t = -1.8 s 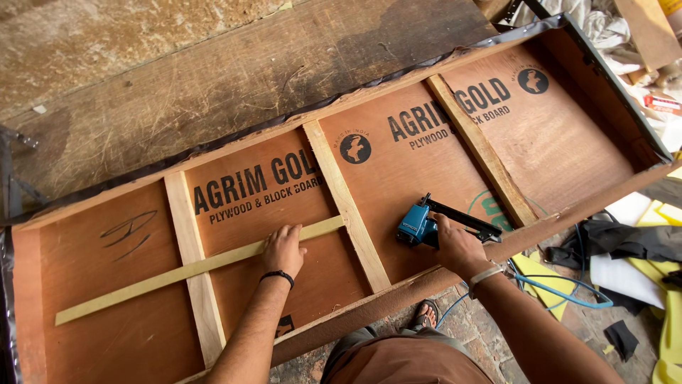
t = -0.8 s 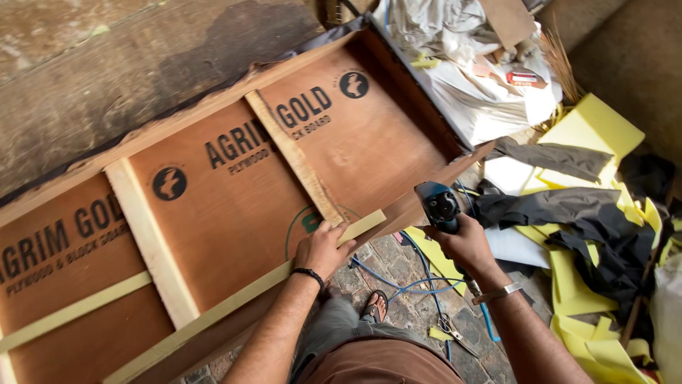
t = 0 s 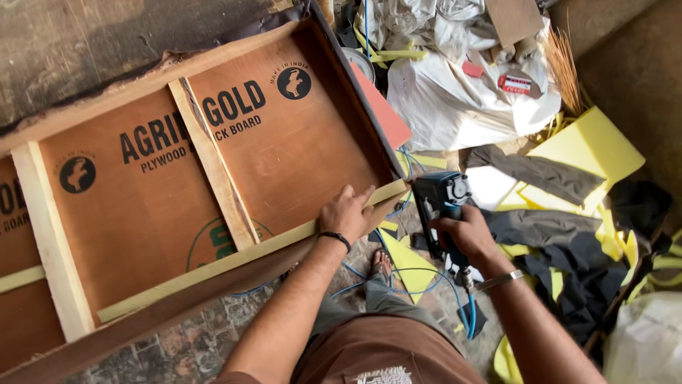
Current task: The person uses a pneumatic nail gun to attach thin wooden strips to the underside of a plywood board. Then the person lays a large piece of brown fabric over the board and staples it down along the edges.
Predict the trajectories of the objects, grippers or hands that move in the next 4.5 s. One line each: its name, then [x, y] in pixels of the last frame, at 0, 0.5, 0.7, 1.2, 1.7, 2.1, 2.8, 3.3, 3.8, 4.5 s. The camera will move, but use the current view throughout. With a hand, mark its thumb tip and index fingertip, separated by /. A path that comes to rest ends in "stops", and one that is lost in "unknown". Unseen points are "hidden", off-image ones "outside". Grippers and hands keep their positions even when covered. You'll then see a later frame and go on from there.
blue pneumatic staple gun: [443, 208] [449, 202] [451, 200] [460, 196] [459, 197] [449, 199] [426, 211] [385, 228] [350, 246] [321, 265]
thin yellowish strip: [256, 253] [278, 253] [285, 250] [286, 248] [285, 251] [285, 250] [283, 258] [266, 262] [238, 279] [236, 281]
left hand: [371, 211]/[374, 189] [385, 206]/[386, 186] [395, 208]/[395, 188] [411, 200]/[410, 183] [411, 198]/[408, 183] [383, 210]/[377, 187] [364, 224]/[359, 206] [336, 232]/[333, 212] [283, 257]/[279, 240] [281, 264]/[278, 244]
right hand: [438, 228]/[443, 234] [442, 218]/[447, 219] [448, 220]/[450, 218] [453, 216]/[457, 219] [453, 217]/[453, 216] [443, 219]/[444, 220] [423, 231]/[426, 230] [377, 248]/[378, 247] [343, 265]/[349, 267] [313, 288]/[319, 286]

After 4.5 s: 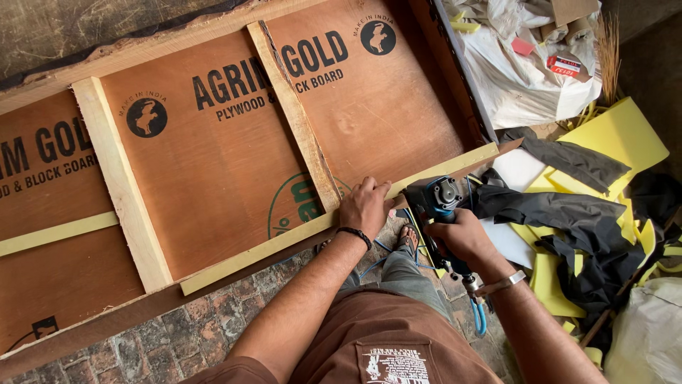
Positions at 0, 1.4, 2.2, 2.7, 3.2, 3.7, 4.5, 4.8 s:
blue pneumatic staple gun: [440, 208] [382, 234] [359, 220] [336, 222] [325, 225] [313, 229] [243, 232] [175, 249]
thin yellowish strip: [336, 219] [329, 225] [321, 201] [321, 191] [328, 186] [326, 183] [318, 240] [318, 240]
left hand: [391, 204]/[389, 185] [300, 248]/[296, 231] [302, 222]/[298, 204] [286, 224]/[286, 204] [270, 227]/[268, 211] [238, 237]/[234, 221] [221, 276]/[194, 228] [160, 300]/[123, 261]
right hand: [432, 228]/[434, 229] [375, 257]/[382, 264] [349, 239]/[353, 240] [331, 245]/[335, 245] [314, 250]/[317, 246] [302, 250]/[309, 250] [241, 258]/[232, 221] [178, 279]/[164, 246]

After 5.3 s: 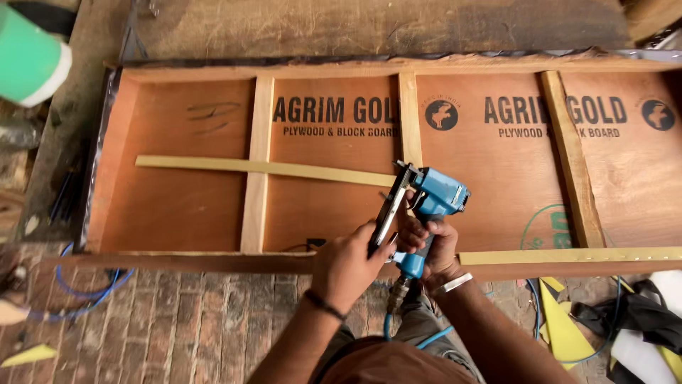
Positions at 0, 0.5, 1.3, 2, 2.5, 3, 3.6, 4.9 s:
blue pneumatic staple gun: [423, 207] [346, 167] [288, 158] [312, 163] [310, 162] [304, 155] [307, 126] [611, 293]
green foam-wrapped container: [29, 62] [29, 62] outside [72, 16] [125, 33] [125, 33] [125, 33] hidden
silver strip of staples: hidden hidden hidden hidden hidden [108, 20] [242, 112] hidden
left hand: [391, 252]/[372, 225] [290, 249]/[282, 218] [62, 59]/[30, 38] [86, 52]/[65, 40] [93, 34]/[96, 27] [113, 22]/[112, 14] [234, 106]/[244, 101] [539, 247]/[540, 280]
right hand: [429, 225]/[407, 196] [369, 183]/[359, 179] [285, 159]/[287, 161] [309, 165]/[310, 170] [306, 163]/[308, 167] [299, 158]/[300, 162] [300, 132]/[297, 128] [575, 303]/[577, 280]

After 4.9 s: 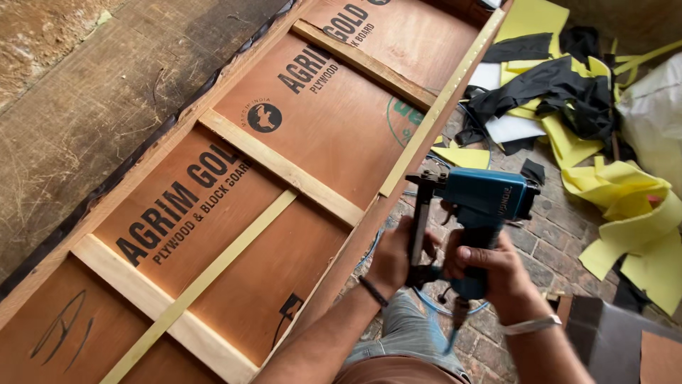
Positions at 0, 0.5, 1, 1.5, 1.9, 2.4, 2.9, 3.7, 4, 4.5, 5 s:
blue pneumatic staple gun: [471, 213] [479, 135] [475, 125] [466, 136] [458, 146] [446, 163] [440, 176] [423, 190] [423, 187] [462, 239] [470, 248]
thin yellowish strip: [442, 101] [452, 88] [451, 96] [454, 94] [450, 93] [456, 89] [457, 91] [468, 86] stops
thin yellowish strip: [197, 288] [197, 288] [197, 288] [197, 288] [197, 288] [197, 288] [197, 288] [197, 288] [197, 288] [179, 302] [298, 312]
left hand: [409, 220]/[431, 235] [414, 171]/[405, 159] [412, 173]/[405, 163] [413, 173]/[406, 161] [399, 195]/[389, 181] [394, 196]/[383, 184] [382, 196]/[379, 186] [360, 194]/[365, 177] [326, 202]/[323, 192] [279, 215]/[272, 202] [378, 214]/[369, 195]
right hand: [464, 253]/[449, 226] [480, 156]/[487, 157] [480, 149]/[487, 149] [475, 161]/[477, 160] [466, 172]/[470, 169] [455, 187]/[456, 182] [447, 203]/[449, 200] [434, 214]/[443, 208] [432, 212]/[441, 205] [466, 261]/[471, 250] [473, 266]/[475, 255]

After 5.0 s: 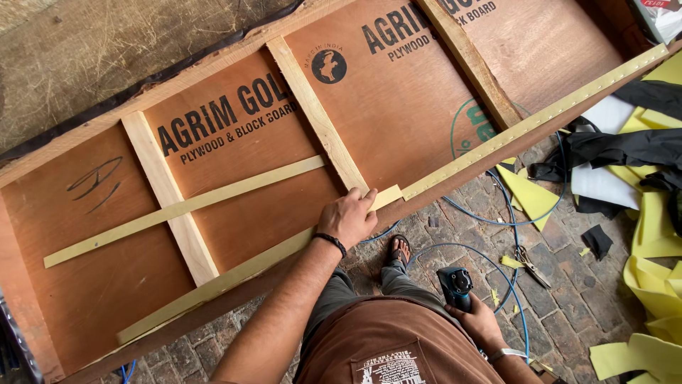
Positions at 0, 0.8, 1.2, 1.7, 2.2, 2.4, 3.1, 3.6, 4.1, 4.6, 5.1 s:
blue pneumatic staple gun: [456, 289] [446, 233] [435, 233] [432, 233] [429, 240] [422, 251] [373, 255] [353, 262] [338, 274] [362, 286] [393, 288]
thin yellowish strip: [261, 260] [244, 288] [254, 293] [261, 290] [264, 292] [269, 293] [256, 272] [253, 278] [260, 277] stops
left hand: [374, 213]/[375, 191] [361, 233]/[360, 212] [374, 237]/[374, 215] [371, 237]/[373, 213] [344, 253]/[341, 234] [347, 256]/[345, 235] [292, 273]/[293, 248] [286, 273]/[284, 251] [294, 263]/[294, 246] [310, 284]/[307, 254] [346, 345]/[337, 308]
right hand: [448, 306]/[458, 298] [441, 262]/[450, 258] [426, 259]/[437, 260] [423, 260]/[433, 254] [420, 266]/[433, 271] [414, 275]/[428, 283] [367, 280]/[377, 282] [346, 287]/[351, 284] [329, 297]/[339, 299] [355, 314]/[346, 276] [399, 304]/[385, 271]

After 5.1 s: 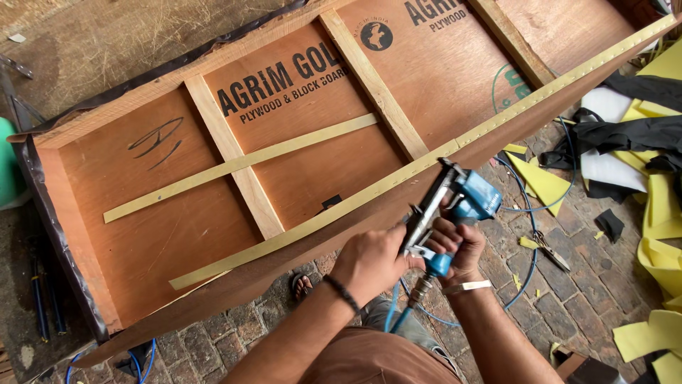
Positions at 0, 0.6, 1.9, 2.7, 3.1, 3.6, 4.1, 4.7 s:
blue pneumatic staple gun: [458, 208] [499, 196] [417, 194] [377, 214] [372, 232] [389, 225] [387, 223] [384, 216]
left hand: [422, 263]/[405, 235] [401, 241]/[420, 237] [317, 235]/[311, 216] [323, 237]/[316, 217] [299, 248]/[294, 229] [288, 256]/[282, 240] stops
right hand: [464, 225]/[444, 200] [494, 217]/[472, 191] [417, 220]/[418, 217] [375, 242]/[382, 245] [365, 256]/[376, 259] [381, 248]/[388, 247] [382, 245]/[387, 245] [374, 239]/[380, 240]

